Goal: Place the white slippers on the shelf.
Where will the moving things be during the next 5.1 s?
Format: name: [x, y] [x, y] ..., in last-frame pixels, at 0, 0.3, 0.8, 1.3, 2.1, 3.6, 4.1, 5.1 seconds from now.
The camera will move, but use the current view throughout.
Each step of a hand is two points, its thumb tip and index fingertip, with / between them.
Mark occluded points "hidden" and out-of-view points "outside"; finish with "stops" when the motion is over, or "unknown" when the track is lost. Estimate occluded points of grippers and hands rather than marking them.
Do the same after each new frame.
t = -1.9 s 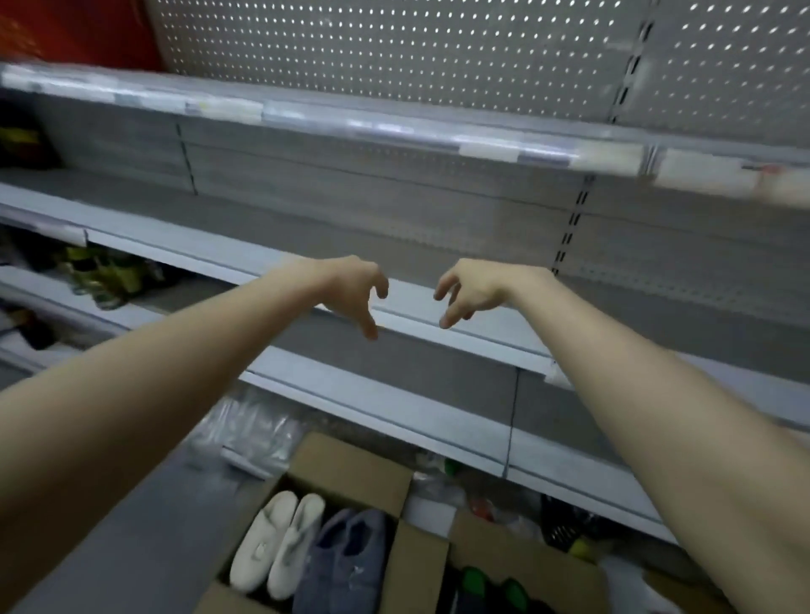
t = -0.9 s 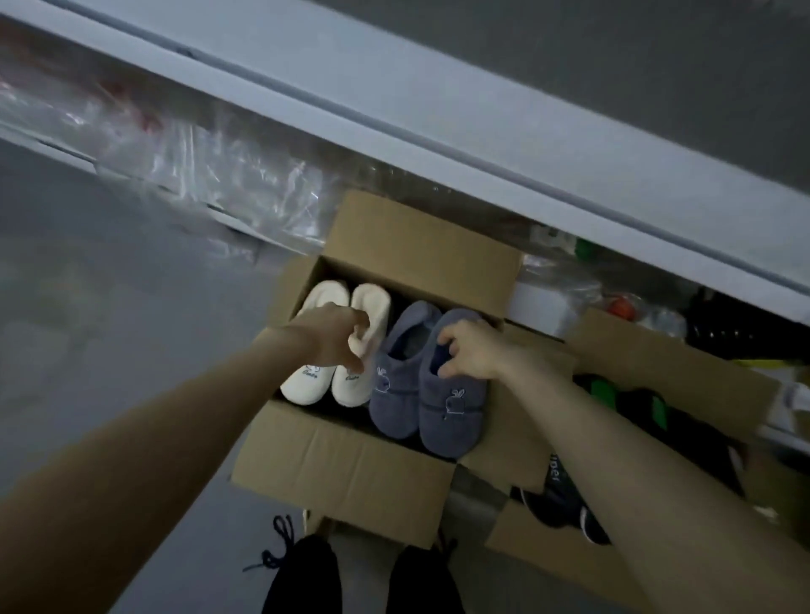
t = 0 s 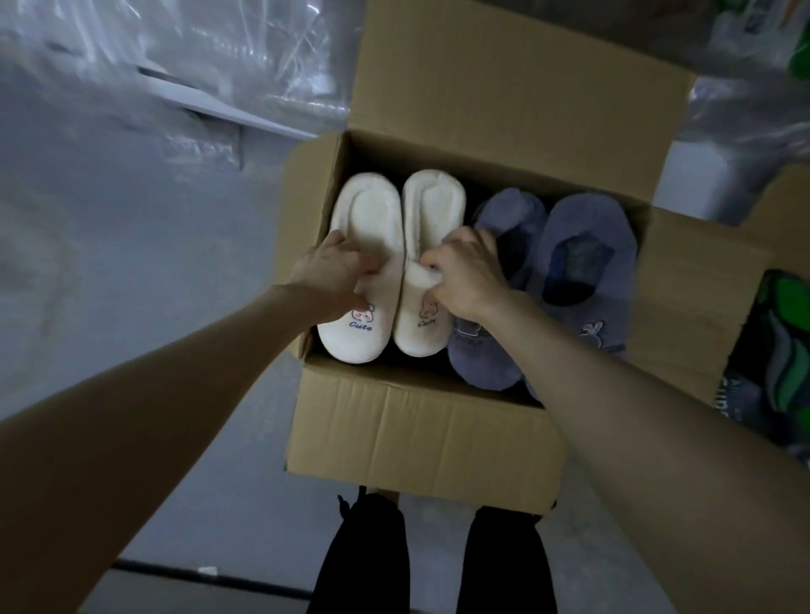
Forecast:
white bunny slipper: [361, 268] [352, 263] outside hidden hidden hidden hidden hidden
white bunny slipper: [429, 263] [439, 257] outside hidden hidden hidden hidden hidden
right hand: [425, 284]/[414, 251] [438, 297]/[429, 295] unknown

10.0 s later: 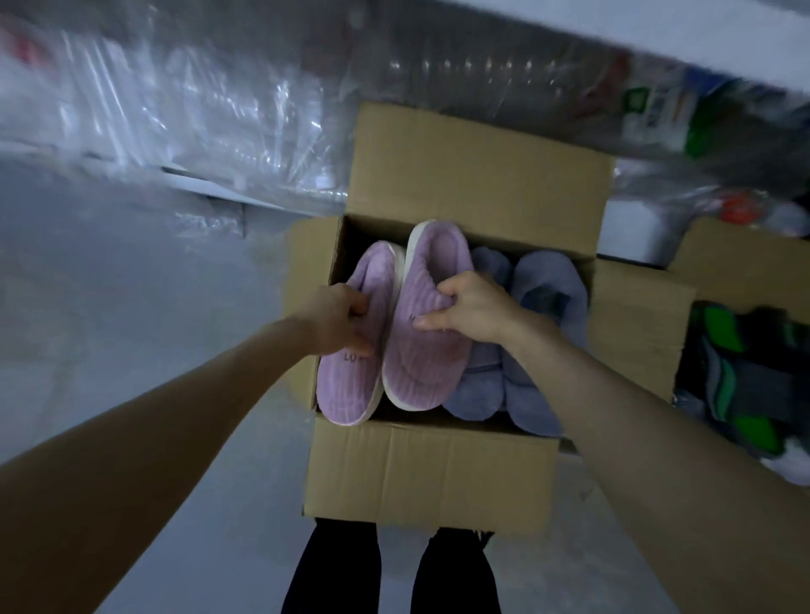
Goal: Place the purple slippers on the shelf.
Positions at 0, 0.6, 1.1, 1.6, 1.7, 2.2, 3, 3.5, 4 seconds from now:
purple ribbed slipper: [359, 334] outside hidden hidden hidden hidden hidden hidden hidden
purple ribbed slipper: [429, 317] outside hidden hidden hidden hidden hidden hidden hidden

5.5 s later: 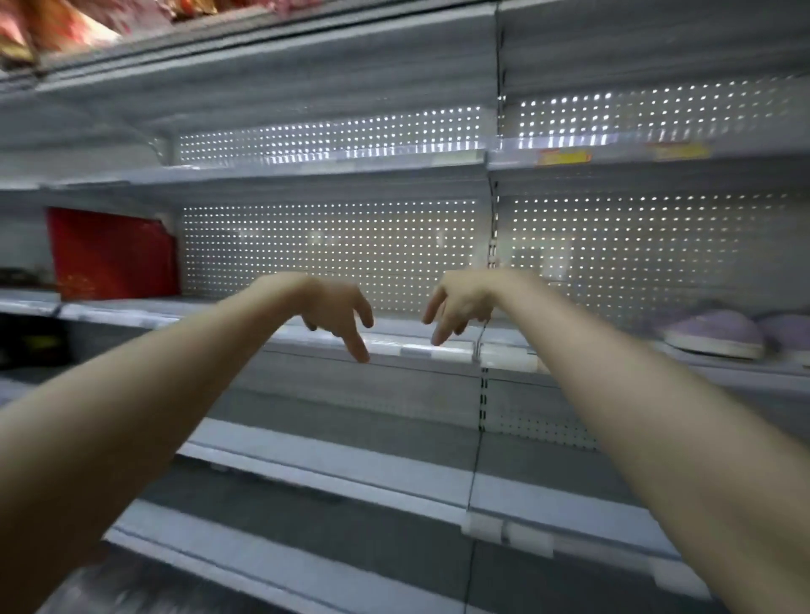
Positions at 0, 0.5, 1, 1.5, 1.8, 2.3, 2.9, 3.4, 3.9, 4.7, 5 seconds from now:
left hand: [366, 361]/[369, 324] [227, 397]/[240, 367] [204, 443]/[217, 423] [197, 558]/[216, 545] outside outside outside outside outside outside outside
right hand: [431, 343]/[422, 325] [279, 387]/[277, 372] [250, 444]/[255, 435] [236, 566]/[250, 556] outside outside outside outside outside outside outside

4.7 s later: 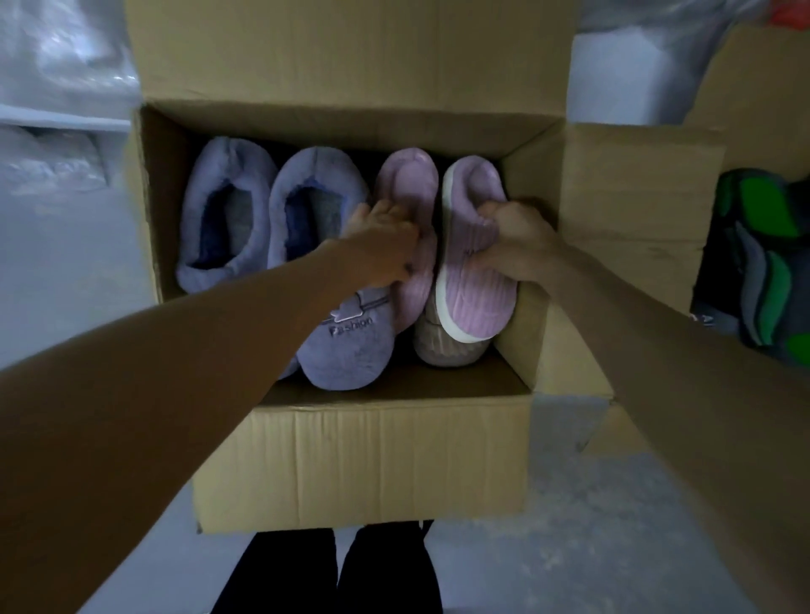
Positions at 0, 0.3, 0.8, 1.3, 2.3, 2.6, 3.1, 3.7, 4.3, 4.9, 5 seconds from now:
purple ribbed slipper: [408, 238] [424, 241] hidden hidden hidden hidden hidden hidden hidden hidden hidden
purple ribbed slipper: [476, 249] [505, 250] hidden hidden hidden hidden hidden hidden hidden hidden hidden
left hand: [413, 267]/[417, 226] [406, 276]/[399, 251] unknown
right hand: [465, 257]/[474, 231] [503, 280]/[496, 246] unknown

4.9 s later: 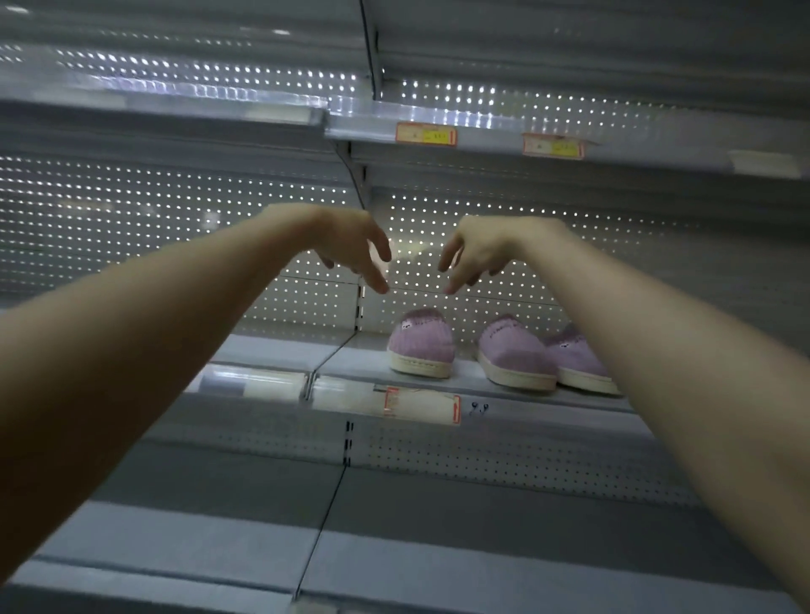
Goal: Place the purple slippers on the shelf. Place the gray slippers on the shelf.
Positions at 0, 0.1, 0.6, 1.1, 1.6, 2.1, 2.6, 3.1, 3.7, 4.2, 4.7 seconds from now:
left hand: [387, 290]/[392, 260] [357, 291]/[365, 259] [14, 324]/[78, 283] outside outside outside outside outside outside outside outside
right hand: [444, 294]/[437, 274] [416, 295]/[410, 275] [120, 324]/[144, 294] outside outside outside outside outside outside outside outside

